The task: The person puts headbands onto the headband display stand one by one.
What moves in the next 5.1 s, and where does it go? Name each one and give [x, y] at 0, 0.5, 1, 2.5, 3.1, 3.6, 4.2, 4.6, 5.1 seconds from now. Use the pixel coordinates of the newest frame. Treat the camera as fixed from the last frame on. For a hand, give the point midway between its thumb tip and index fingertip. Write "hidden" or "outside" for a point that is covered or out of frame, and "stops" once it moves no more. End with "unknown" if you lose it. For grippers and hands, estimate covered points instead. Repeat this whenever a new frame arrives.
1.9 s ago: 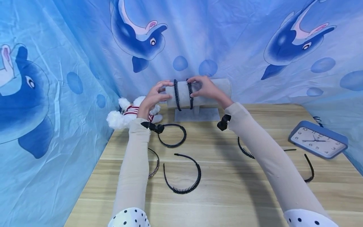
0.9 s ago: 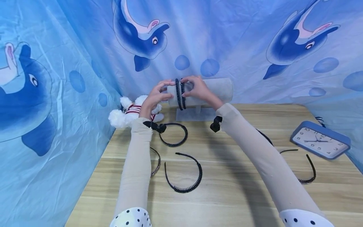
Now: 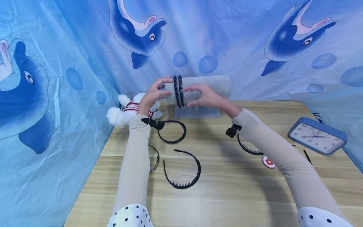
black toothed headband: [184, 186] [184, 186] [184, 186] [199, 178] [200, 178] [201, 165] [209, 139] [218, 120] [235, 101]
right hand: [181, 98] [189, 141] [193, 164] [210, 164] [211, 164] [211, 157] [216, 138] [228, 120] [245, 103]

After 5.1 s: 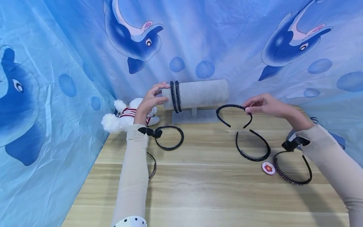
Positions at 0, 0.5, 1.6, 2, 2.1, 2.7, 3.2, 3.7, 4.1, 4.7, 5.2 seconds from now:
black toothed headband: [233, 106] [244, 95] [247, 80] [245, 76] [245, 75] [239, 78] [232, 82] [228, 87] [228, 88] [228, 90] [225, 91]
right hand: [243, 108] [254, 99] [255, 86] [253, 85] [252, 85] [241, 85] [232, 85] [227, 87] [227, 87] [226, 82] [223, 82]

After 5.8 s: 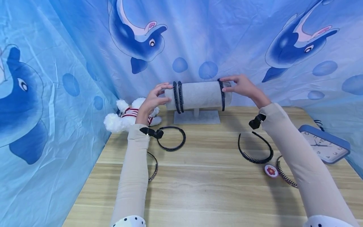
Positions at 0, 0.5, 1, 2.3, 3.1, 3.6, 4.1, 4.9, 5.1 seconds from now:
black toothed headband: [222, 93] [218, 94] [211, 95] [196, 97] [188, 97] stops
right hand: [219, 83] [214, 84] [207, 85] [192, 86] [183, 86] [182, 86] [196, 90] [232, 136] [239, 146]

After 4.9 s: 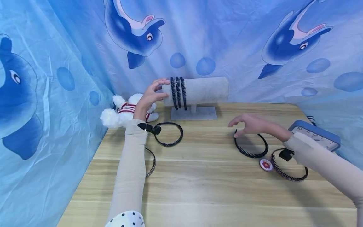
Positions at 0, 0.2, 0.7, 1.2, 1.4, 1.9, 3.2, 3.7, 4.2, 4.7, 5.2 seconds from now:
black toothed headband: [253, 155] [253, 155] [251, 155] [242, 152] [240, 152] [241, 152] [234, 122] [235, 111] [238, 98] [242, 96] [242, 86]
right hand: [230, 132] [235, 141] [233, 149] [229, 147] [236, 153] [241, 155] [236, 124] [237, 111] [242, 99] [246, 96] [246, 90]

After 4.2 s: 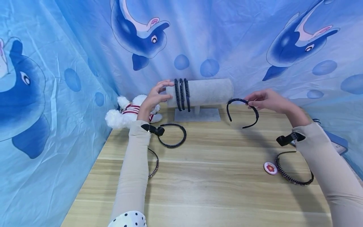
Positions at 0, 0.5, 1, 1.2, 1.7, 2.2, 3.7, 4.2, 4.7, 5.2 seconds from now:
black toothed headband: [242, 100] [246, 98] [246, 88] [245, 86] [240, 84] [234, 86] [227, 90] [222, 91] [217, 92] [210, 92]
right hand: [246, 101] [250, 97] [251, 92] [248, 90] [240, 84] [232, 84] [225, 86] [219, 86] [214, 86] [206, 87]

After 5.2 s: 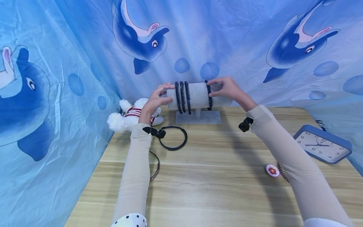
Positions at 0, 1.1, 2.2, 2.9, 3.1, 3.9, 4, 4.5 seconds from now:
black toothed headband: [210, 95] [199, 95] [192, 96] stops
right hand: [206, 89] [194, 90] [188, 88] [188, 86] [189, 87] [187, 126] [186, 130] [180, 140]

